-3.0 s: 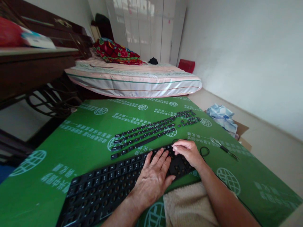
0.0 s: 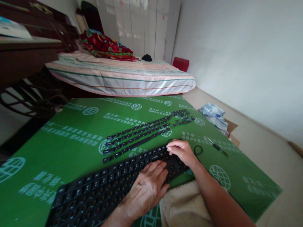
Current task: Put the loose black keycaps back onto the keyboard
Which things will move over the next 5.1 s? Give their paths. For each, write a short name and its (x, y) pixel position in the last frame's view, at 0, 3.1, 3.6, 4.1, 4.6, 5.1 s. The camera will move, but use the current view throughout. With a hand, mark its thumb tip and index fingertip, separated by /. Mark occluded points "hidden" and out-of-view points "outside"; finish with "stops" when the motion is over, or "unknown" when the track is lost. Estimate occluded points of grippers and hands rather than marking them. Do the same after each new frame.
small black keycap: hidden (165, 120) (162, 171) (157, 172) (159, 172) (160, 172)
left hand: (167, 185)/(169, 174) (161, 173)/(164, 173) (159, 176)/(164, 171) (159, 174)/(160, 182) (158, 173)/(158, 183) (159, 174)/(158, 184)
right hand: (168, 149)/(167, 149) (165, 122)/(163, 121) (166, 172)/(159, 173) (164, 177)/(155, 176) (163, 177)/(157, 175) (164, 176)/(160, 177)

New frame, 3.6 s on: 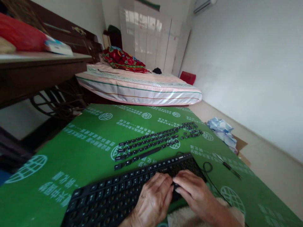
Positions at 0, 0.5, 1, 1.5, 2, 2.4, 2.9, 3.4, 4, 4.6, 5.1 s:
small black keycap: (175, 185) (171, 185) (171, 185) (172, 185) (174, 186) (185, 170) (178, 164) stops
left hand: (171, 189)/(176, 185) (172, 187)/(172, 196) (171, 186)/(169, 197) (171, 187)/(170, 198) (173, 188)/(171, 198) (177, 195)/(175, 201) (177, 199)/(177, 204) (178, 199)/(175, 206) (177, 201)/(175, 207) (177, 198)/(177, 202) (184, 196)/(182, 174)
right hand: (178, 186)/(171, 186) (178, 190)/(169, 189) (176, 191)/(170, 188) (177, 190)/(172, 190) (177, 189)/(174, 190) (186, 172)/(183, 170) (179, 166)/(177, 165) (180, 167)/(177, 165) (180, 167)/(177, 167) stops

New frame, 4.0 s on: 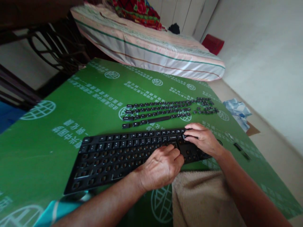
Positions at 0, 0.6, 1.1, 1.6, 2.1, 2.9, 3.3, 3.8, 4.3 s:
left hand: (179, 164)/(177, 168) (181, 162)/(179, 164) (186, 161)/(187, 143) (187, 158)/(189, 142) (187, 155)/(190, 140) (187, 154)/(188, 142) (187, 152)/(189, 141) (182, 145)/(184, 135) (187, 153)/(187, 140)
right hand: (186, 137)/(183, 136) (185, 137)/(182, 136) (186, 136)/(183, 137) (186, 135)/(183, 136) (186, 134)/(182, 136) (189, 130)/(184, 130) (191, 129)/(187, 128) stops

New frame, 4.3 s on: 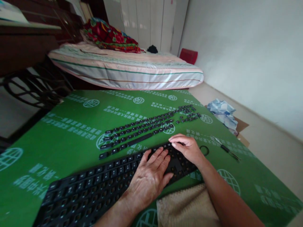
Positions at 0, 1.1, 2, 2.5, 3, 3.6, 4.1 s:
left hand: (172, 174)/(171, 158) (171, 174)/(168, 162) (166, 168)/(167, 163) (163, 167)/(168, 163) (163, 168)/(167, 165) (169, 172)/(169, 161) (170, 179)/(173, 185)
right hand: (172, 144)/(169, 143) (177, 124)/(176, 128) (180, 107)/(177, 107) (180, 108)/(177, 109) (179, 108)/(176, 109) (174, 133)/(165, 126) (177, 186)/(164, 169)

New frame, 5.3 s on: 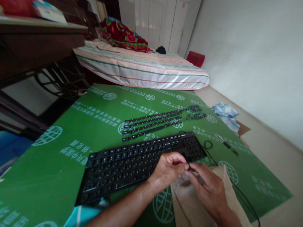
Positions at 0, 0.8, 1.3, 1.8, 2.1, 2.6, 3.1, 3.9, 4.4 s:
small black keycap: (189, 167) (187, 163) (186, 163) (184, 159) (184, 159) (184, 158) (185, 142) (181, 141) (181, 140)
left hand: (191, 167)/(187, 168) (189, 162)/(185, 164) (188, 162)/(185, 163) (186, 160)/(184, 161) (186, 160)/(184, 161) (185, 159)/(184, 160) (184, 164)/(186, 168) (185, 169)/(187, 172) (185, 169)/(188, 173)
right hand: (190, 173)/(187, 167) (187, 169)/(184, 164) (187, 167)/(184, 163) (185, 163)/(183, 162) (186, 163)/(184, 162) (184, 162)/(185, 164) (186, 143)/(184, 142) (183, 143)/(182, 143) (182, 143)/(184, 144)

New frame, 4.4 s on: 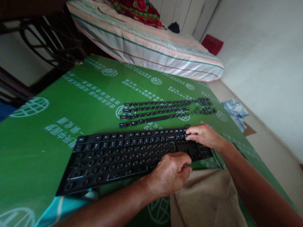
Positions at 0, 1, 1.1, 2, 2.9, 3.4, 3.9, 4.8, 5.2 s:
left hand: (188, 168)/(191, 173) (185, 154)/(192, 139) (186, 154)/(191, 139) (188, 153)/(191, 140) (186, 173)/(189, 159) (182, 178)/(185, 164) (182, 178)/(185, 164) (183, 179)/(183, 166) (182, 180)/(181, 170)
right hand: (186, 137)/(188, 139) (188, 135)/(187, 139) (189, 135)/(187, 140) (191, 136)/(186, 135) (200, 151)/(195, 149) (188, 149)/(182, 145) (187, 150)/(179, 142) (182, 151)/(172, 143) (175, 150)/(168, 142)

